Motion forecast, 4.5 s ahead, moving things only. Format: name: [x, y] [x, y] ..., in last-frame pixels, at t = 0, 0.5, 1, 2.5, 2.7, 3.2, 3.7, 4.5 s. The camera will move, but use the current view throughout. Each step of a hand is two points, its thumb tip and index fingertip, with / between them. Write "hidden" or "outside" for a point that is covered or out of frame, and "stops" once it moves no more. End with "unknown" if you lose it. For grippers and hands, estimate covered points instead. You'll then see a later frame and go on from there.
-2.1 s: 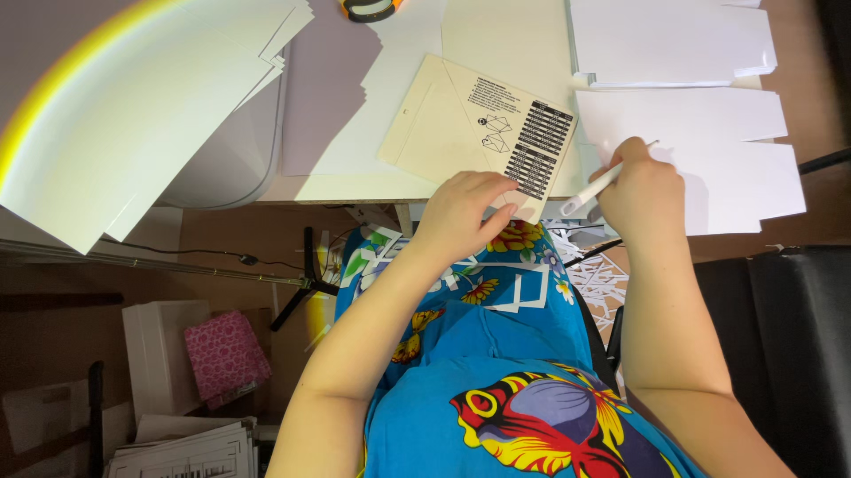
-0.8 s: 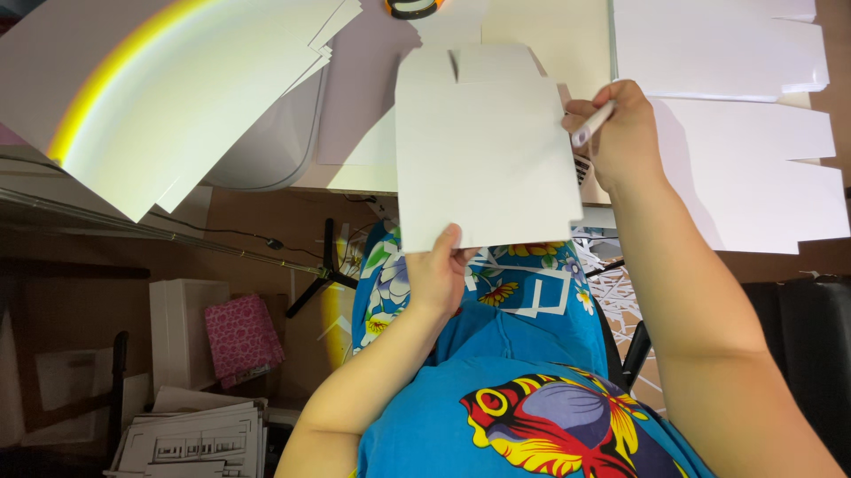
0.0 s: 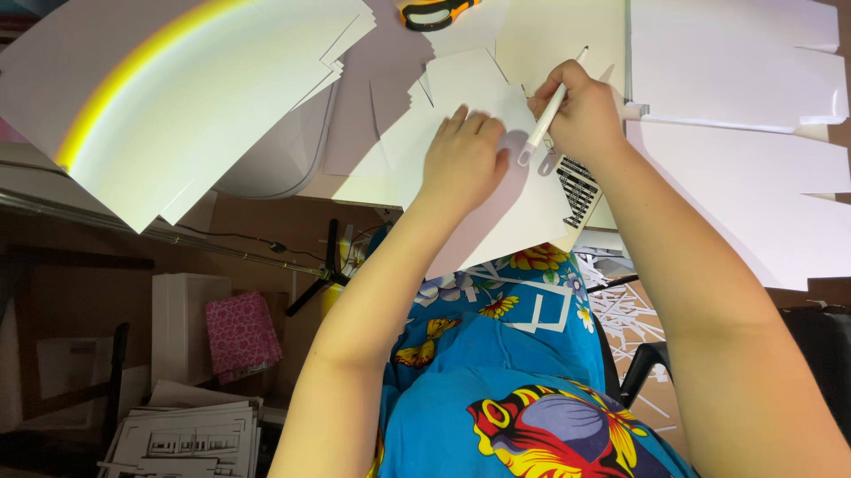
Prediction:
white pen-shaped scoring tool: [549, 113] [536, 130] [532, 135] stops
white die-cut card sheet: [485, 173] [486, 171] [486, 170] [472, 157] [472, 158] [470, 156] [474, 153] [473, 149]
left hand: [500, 151]/[496, 133] [510, 162]/[494, 116] [449, 130]/[431, 89] [373, 115]/[390, 72] [371, 116]/[388, 74] [420, 102]/[421, 79] [495, 124]/[490, 92] [494, 120]/[492, 90]
right hand: [534, 104]/[548, 97] [532, 123]/[533, 108] [525, 129]/[523, 112] [524, 125]/[510, 94] [524, 125]/[509, 94] [524, 127]/[509, 94] [525, 125]/[510, 94] [518, 129]/[515, 108]

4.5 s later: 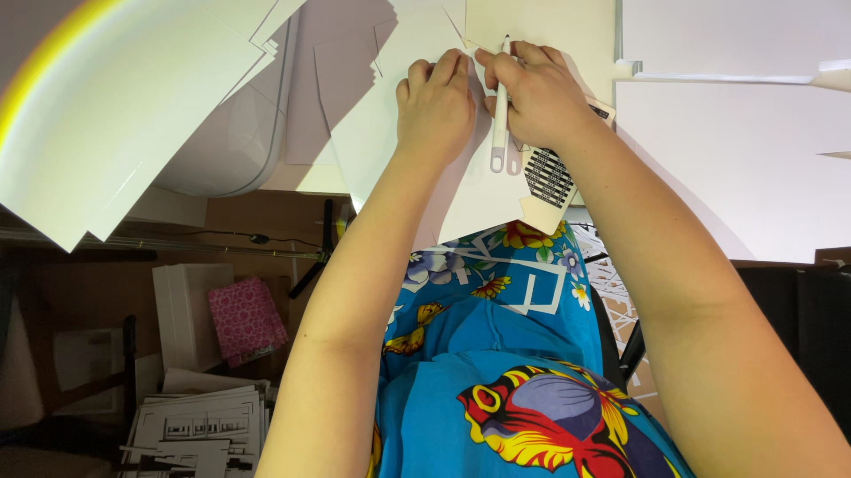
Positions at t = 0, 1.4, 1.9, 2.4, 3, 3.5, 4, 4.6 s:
white pen-shaped scoring tool: [501, 109] [542, 213] [542, 215] [540, 216] [541, 215] [541, 213] [569, 44] [542, 37]
right hand: [492, 101]/[488, 77] [516, 228]/[537, 190] [514, 224]/[531, 159] [510, 226]/[532, 156] [509, 225]/[531, 159] [509, 225]/[531, 155] [534, 13]/[511, 29] [489, 42]/[497, 38]

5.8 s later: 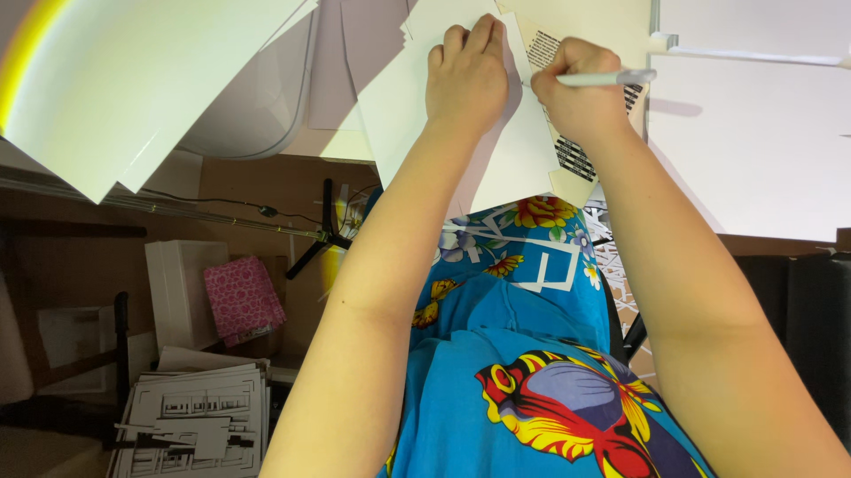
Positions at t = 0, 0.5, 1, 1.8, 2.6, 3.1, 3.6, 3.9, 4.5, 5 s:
white pen-shaped scoring tool: [592, 80] [625, 185] [620, 117] [644, 97] [634, 97] [640, 91] [632, 89] [623, 92] [627, 92] [622, 98]
white die-cut card sheet: [472, 104] [475, 103] [475, 104] [542, 100] [549, 96] stops
left hand: [490, 65]/[493, 22] [484, 65]/[493, 22] [489, 57]/[492, 24] [497, 90]/[492, 52] [509, 87]/[496, 49] [511, 79]/[501, 42] [512, 79]/[501, 40] [511, 76]/[502, 31] [506, 68]/[495, 31] [507, 69]/[497, 30]
right hand: [544, 82]/[554, 88] [567, 169]/[575, 182] [587, 89]/[580, 85] [629, 92]/[630, 79] [638, 89]/[633, 77] [654, 63]/[649, 64] [651, 89]/[630, 71] [638, 101]/[629, 69] stops

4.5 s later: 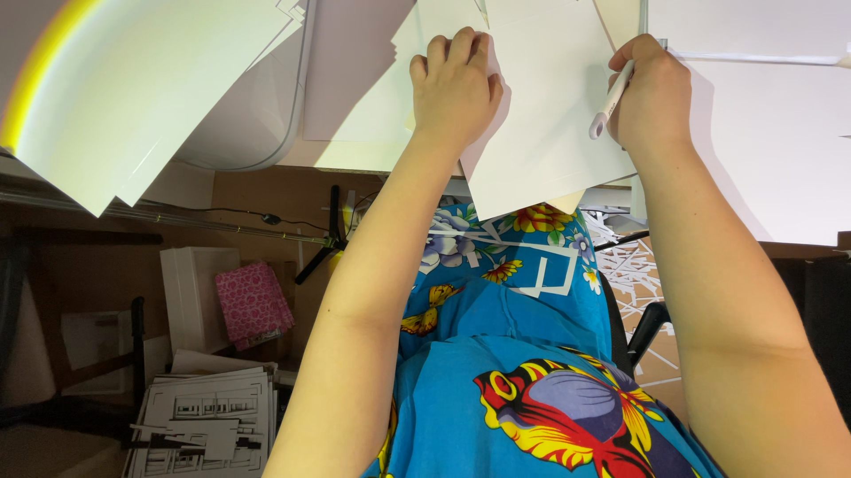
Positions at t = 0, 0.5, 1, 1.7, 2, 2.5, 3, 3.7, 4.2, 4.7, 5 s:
white pen-shaped scoring tool: [613, 97] [608, 104] [606, 163] [576, 204] [568, 204] [597, 178] [554, 23] [559, 49] [607, 182] [640, 221] [599, 227]
left hand: [492, 76]/[481, 41] [493, 78]/[482, 40] [491, 76]/[480, 39] [491, 76]/[480, 37] [491, 76]/[479, 33] [489, 76]/[479, 40] [488, 75]/[480, 37] [479, 77]/[481, 34] [475, 73]/[479, 30] [481, 75]/[479, 37] [482, 76]/[479, 38]
right hand: [626, 97]/[613, 71] [626, 103]/[613, 74] [574, 173]/[581, 129] [548, 218]/[557, 172] [539, 212]/[555, 172] [557, 161]/[553, 132] [509, 29]/[514, 31] [520, 62]/[521, 67] [552, 166]/[562, 178] [576, 185]/[580, 180] [557, 194]/[558, 182]

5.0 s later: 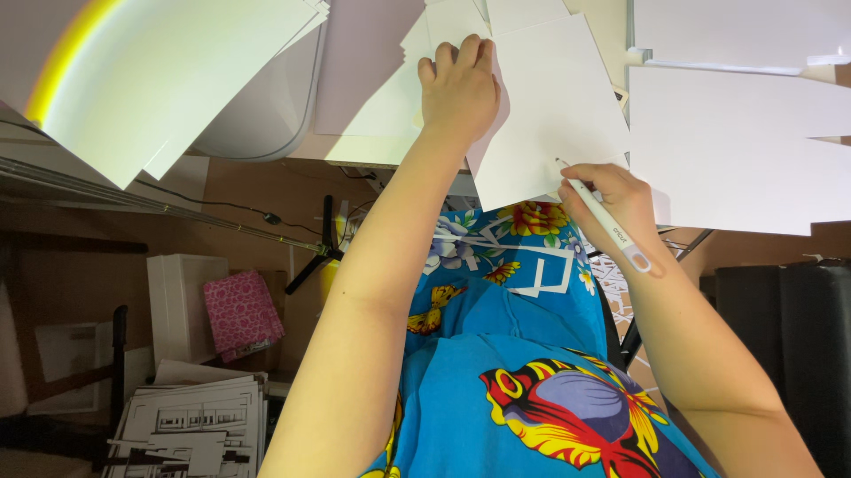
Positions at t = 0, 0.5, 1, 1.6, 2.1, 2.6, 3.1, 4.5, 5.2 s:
white pen-shaped scoring tool: [602, 216] [576, 216] [570, 214] [580, 212] [553, 37] [545, 44] [581, 123] [619, 196] [619, 194]
left hand: [487, 78]/[485, 43] [489, 79]/[485, 42] [487, 76]/[486, 37] [488, 78]/[484, 39] [488, 76]/[486, 40] [484, 77]/[485, 39] [486, 77]/[486, 39] [555, 218]/[572, 167] [538, 158]/[544, 130]
right hand: [562, 186]/[563, 174] [538, 200]/[556, 173] [534, 200]/[557, 173] [538, 195]/[557, 166] [508, 33]/[514, 35] [511, 43]/[511, 48] [537, 112]/[546, 122] [589, 191]/[608, 160] [589, 185]/[605, 156]

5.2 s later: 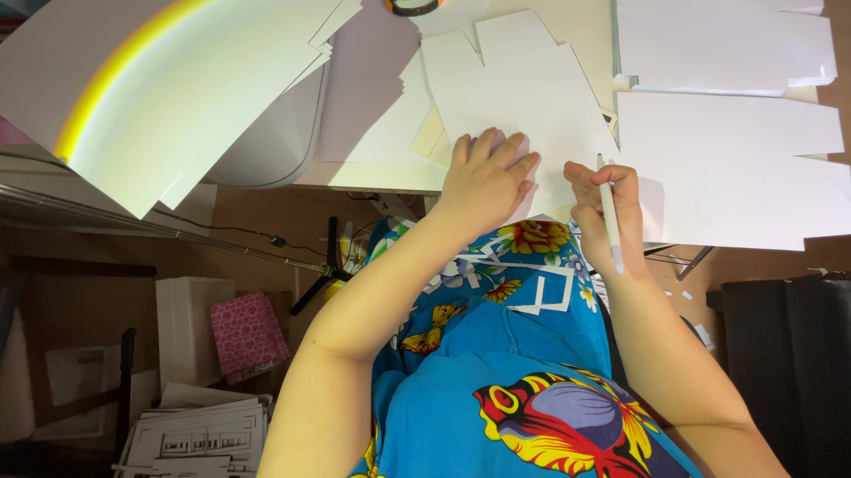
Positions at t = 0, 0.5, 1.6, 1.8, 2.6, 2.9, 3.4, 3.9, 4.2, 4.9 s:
white pen-shaped scoring tool: [609, 215] [601, 215] [609, 214] [615, 212] [561, 143] [403, 73] [281, 122] [625, 223] [638, 245] [585, 310]
white die-cut card sheet: [520, 126] [522, 125] [525, 124] [524, 123] [366, 132] [217, 37] [190, 79] stops
white die-cut card sheet: [726, 169] [726, 169] [726, 169] [726, 169] [726, 169] [726, 169] [726, 169] [730, 170] [724, 171] [617, 187]
left hand: [531, 182]/[536, 156] [516, 177]/[529, 159] [484, 199]/[464, 163] [492, 209]/[468, 150] [247, 184]/[267, 122] [266, 182]/[295, 147] [268, 194]/[268, 156] [371, 129]/[318, 70] [347, 107]/[268, 45] [482, 148]/[516, 163]
right hand: [580, 207]/[593, 180] [576, 212]/[588, 183] [581, 202]/[596, 179] [580, 195]/[597, 176] [475, 132]/[507, 128] [332, 47]/[373, 42] [243, 94]/[279, 95] [596, 226]/[626, 208] [623, 234]/[644, 221] [567, 269]/[570, 274]

